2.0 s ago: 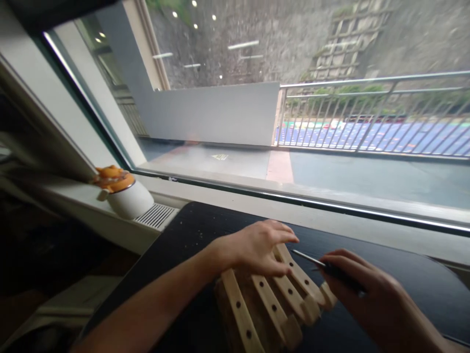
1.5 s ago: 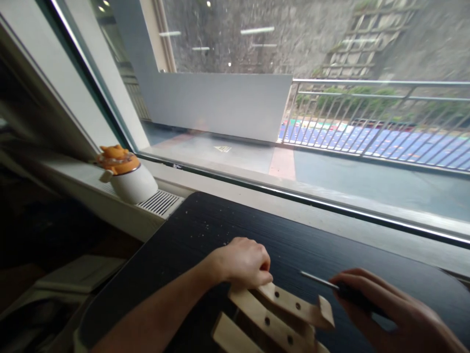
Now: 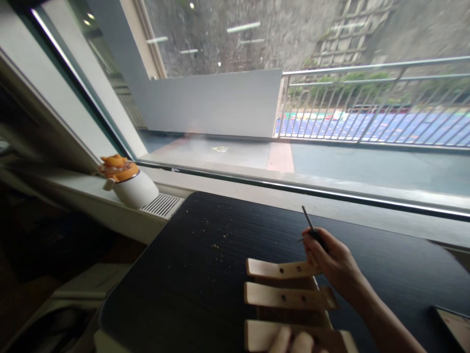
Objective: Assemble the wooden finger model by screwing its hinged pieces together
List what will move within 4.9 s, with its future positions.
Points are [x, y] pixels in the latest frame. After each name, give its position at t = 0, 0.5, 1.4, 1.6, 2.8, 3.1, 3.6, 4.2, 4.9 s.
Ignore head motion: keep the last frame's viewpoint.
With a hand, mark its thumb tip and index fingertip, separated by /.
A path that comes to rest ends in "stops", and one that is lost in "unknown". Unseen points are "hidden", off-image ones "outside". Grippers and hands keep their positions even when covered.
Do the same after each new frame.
black-handled screwdriver: [314, 231] [315, 235] [327, 248] [332, 252] [338, 276] stops
small metal screw: [301, 240] [303, 245] [314, 251] [312, 255] [303, 269] [303, 270] hidden hidden hidden
right hand: [304, 232]/[303, 238] [307, 238]/[303, 242] [317, 252]/[319, 262] [328, 258]/[317, 245] [339, 281]/[330, 273] [341, 281]/[330, 273] [340, 281]/[330, 274] [343, 284]/[332, 276] [342, 286]/[332, 276]

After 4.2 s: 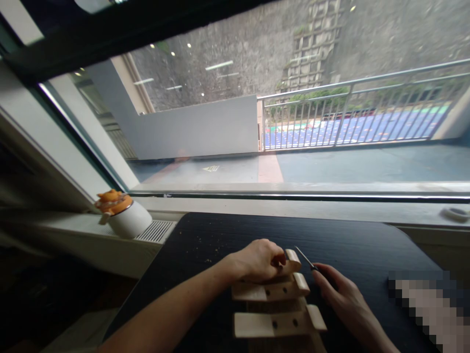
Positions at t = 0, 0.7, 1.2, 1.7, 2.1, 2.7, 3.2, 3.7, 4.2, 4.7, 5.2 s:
black-handled screwdriver: [314, 268] [313, 267] [315, 265] [304, 256] [286, 253] [284, 255] [280, 258] [279, 258] [275, 260] [280, 260] [275, 256]
left hand: [280, 269]/[284, 271] [281, 269]/[286, 271] [282, 268]/[284, 270] [282, 271]/[284, 271] [281, 270]/[285, 271] [282, 272]/[284, 270] [282, 273]/[282, 270] [282, 273]/[277, 273] [283, 273]/[275, 271] [285, 275]/[273, 274] [282, 275]/[273, 276]
right hand: [314, 271]/[310, 268] [313, 273]/[310, 268] [317, 270]/[313, 266] [307, 256]/[302, 261] [290, 251]/[294, 264] [293, 253]/[291, 266] [298, 256]/[293, 274] [290, 253]/[286, 266] [287, 259]/[285, 272] [284, 261]/[280, 267] [279, 251]/[285, 258]

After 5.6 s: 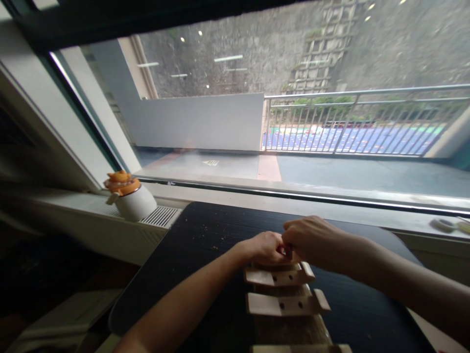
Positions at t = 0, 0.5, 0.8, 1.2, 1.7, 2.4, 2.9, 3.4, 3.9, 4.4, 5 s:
left hand: [292, 263]/[282, 263] [293, 263]/[283, 263] [286, 258]/[284, 261] [285, 257]/[283, 262] [287, 259]/[283, 263] [289, 261]/[281, 263] [291, 262]/[280, 264] [287, 260]/[284, 263] stops
right hand: [300, 247]/[298, 256] [303, 249]/[299, 258] [299, 242]/[297, 251] [292, 239]/[295, 246] [301, 240]/[298, 249] [297, 245]/[296, 252] [301, 246]/[298, 256] [293, 243]/[293, 244] [289, 239]/[293, 244] [298, 244]/[296, 252] [298, 243]/[296, 252]

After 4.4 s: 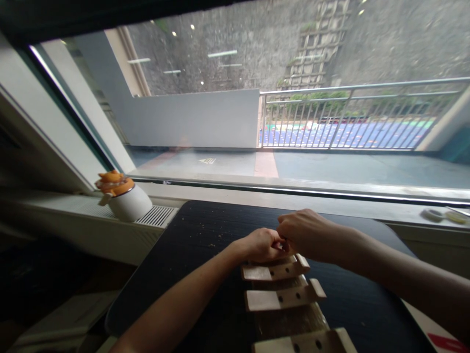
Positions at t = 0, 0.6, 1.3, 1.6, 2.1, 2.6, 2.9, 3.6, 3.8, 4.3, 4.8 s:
wooden finger model with four slats: [283, 293] [283, 293] [284, 293] [284, 293] [284, 293] [284, 293] [284, 294] [284, 294] [283, 292] [277, 270] [275, 253]
black-handled screwdriver: [283, 241] [284, 241] [286, 239] [288, 235] [285, 240] [288, 238] [292, 238] [288, 237] [282, 235] [286, 220] [289, 213]
left hand: [285, 255]/[278, 258] [283, 254]/[280, 257] [284, 254]/[282, 258] [284, 256]/[286, 257] [283, 254]/[282, 256] [283, 254]/[279, 257] [283, 254]/[282, 255] [283, 254]/[282, 255] [285, 256]/[280, 253] [281, 251]/[274, 248] [280, 234]/[285, 234]
right hand: [293, 239]/[292, 246] [294, 238]/[292, 246] [294, 238]/[292, 245] [291, 238]/[293, 240] [289, 235]/[293, 243] [294, 240]/[289, 245] [296, 239]/[291, 241] [294, 238]/[287, 240] [288, 237]/[281, 237] [285, 220]/[273, 209] [284, 214]/[277, 208]

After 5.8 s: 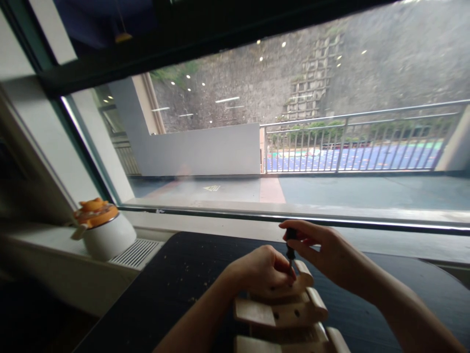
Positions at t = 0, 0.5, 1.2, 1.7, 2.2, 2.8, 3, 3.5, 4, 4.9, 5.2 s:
right hand: [290, 240]/[279, 228] [292, 240]/[281, 229] [291, 240]/[285, 231] [291, 242]/[280, 231] [294, 242]/[279, 228] [289, 241]/[281, 230] [289, 242]/[283, 233] [288, 242]/[288, 233] [287, 242]/[295, 241] [289, 242]/[285, 237] [286, 240]/[287, 237]

